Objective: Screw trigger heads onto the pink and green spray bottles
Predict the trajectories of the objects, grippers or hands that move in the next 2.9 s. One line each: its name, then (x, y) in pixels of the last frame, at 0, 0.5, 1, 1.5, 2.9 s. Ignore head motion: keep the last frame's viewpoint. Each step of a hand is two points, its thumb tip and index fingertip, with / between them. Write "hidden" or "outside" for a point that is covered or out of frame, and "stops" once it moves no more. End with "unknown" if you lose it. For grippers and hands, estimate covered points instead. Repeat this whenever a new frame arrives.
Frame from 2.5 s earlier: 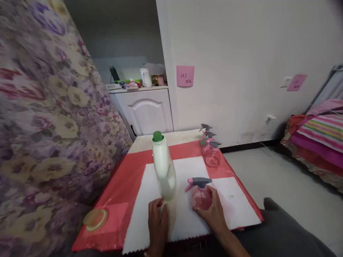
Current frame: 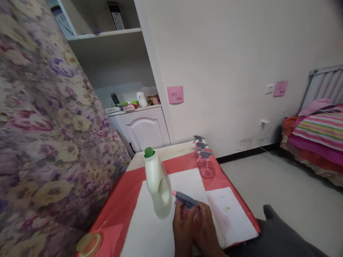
grey trigger head with pink nozzle: (185, 199) (185, 199) (183, 200) (183, 198) (174, 188)
left hand: (193, 207)/(188, 201) (192, 207)/(190, 204) (191, 207)/(186, 204) (191, 206)/(185, 202) (183, 197)/(178, 191)
right hand: (193, 217)/(197, 204) (191, 223)/(195, 204) unknown

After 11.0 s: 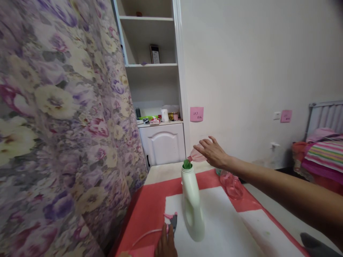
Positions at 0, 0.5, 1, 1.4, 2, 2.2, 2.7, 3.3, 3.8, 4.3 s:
pink translucent spray bottle: (198, 155) (198, 154) (197, 154) (195, 155) (192, 153) (192, 152) (193, 154) (197, 160) (232, 190) (236, 247)
left hand: (163, 244)/(170, 227) (163, 245)/(170, 227) (163, 246)/(170, 228) (165, 248)/(171, 229) (165, 249)/(171, 228) (165, 247)/(171, 228) (165, 247)/(171, 228) (165, 248)/(170, 229) (168, 232)/(171, 223) unknown
right hand: (209, 153)/(195, 147) (208, 151)/(194, 147) (205, 151)/(192, 147) (199, 150)/(190, 149) (191, 155)/(184, 153) (190, 156)/(184, 154) (193, 161)/(184, 158) (203, 162)/(191, 158) (230, 200)/(229, 181) outside/(235, 228)

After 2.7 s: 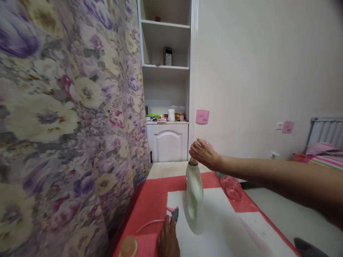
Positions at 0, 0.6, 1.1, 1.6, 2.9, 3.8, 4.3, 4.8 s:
pink translucent spray bottle: (200, 151) (204, 157) (234, 188) (234, 241) (234, 236) (237, 239) (237, 241) (241, 239)
grey trigger head with pink nozzle: (175, 214) (175, 214) (175, 214) hidden (228, 196) (229, 210) (231, 211) (231, 212)
left hand: (166, 236)/(172, 220) (167, 236)/(172, 220) (170, 221)/(173, 214) unknown
right hand: (200, 158)/(192, 154) (209, 159)/(198, 155) (231, 196)/(231, 180) (235, 253)/(234, 224) (236, 251)/(235, 219) (235, 251)/(235, 219) (236, 251)/(234, 219) (241, 240)/(237, 217)

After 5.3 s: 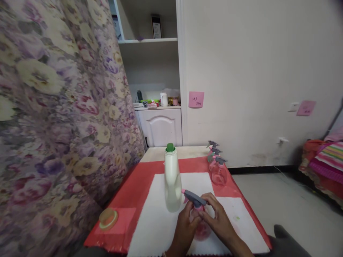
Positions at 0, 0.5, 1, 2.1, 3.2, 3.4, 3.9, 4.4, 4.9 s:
grey trigger head with pink nozzle: (195, 198) (200, 198) (204, 201) (202, 199) stops
left hand: (201, 218)/(201, 203) (199, 215)/(198, 200) (198, 222)/(198, 200) (199, 223)/(199, 199) (203, 196)/(200, 202) stops
right hand: (201, 210)/(198, 205) (201, 210)/(199, 199) (200, 210)/(204, 208) (204, 213)/(206, 207) (202, 215)/(200, 202) (203, 212)/(198, 200) (201, 204)/(203, 205) (200, 206)/(204, 205) (200, 207)/(201, 202)

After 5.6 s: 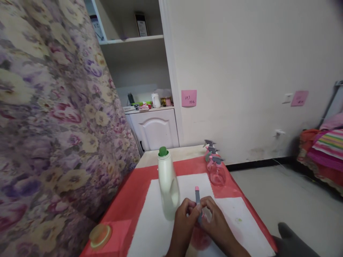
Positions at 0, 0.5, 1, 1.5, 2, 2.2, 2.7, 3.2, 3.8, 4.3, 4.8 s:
pink translucent spray bottle: (201, 237) (201, 237) (201, 237) (201, 237) (201, 237) (201, 237) (201, 237) (201, 237) (201, 232) (200, 227) (202, 224)
left hand: (201, 204)/(197, 212) (202, 204)/(197, 211) (201, 204)/(197, 211) (198, 213)/(202, 207) (201, 220)/(201, 217) (200, 222)/(200, 218) (198, 221)/(199, 212) (200, 204)/(199, 211) (197, 207)/(199, 206) (204, 239)/(196, 209) (207, 238)/(195, 208)
right hand: (198, 215)/(200, 211) (199, 212)/(197, 208) (198, 217)/(198, 208) (204, 221)/(202, 209) (203, 218)/(200, 210) (201, 219)/(199, 212) (201, 216)/(199, 210) (200, 216)/(198, 211) (202, 230)/(201, 202) (204, 239)/(202, 209) (211, 228)/(204, 205)

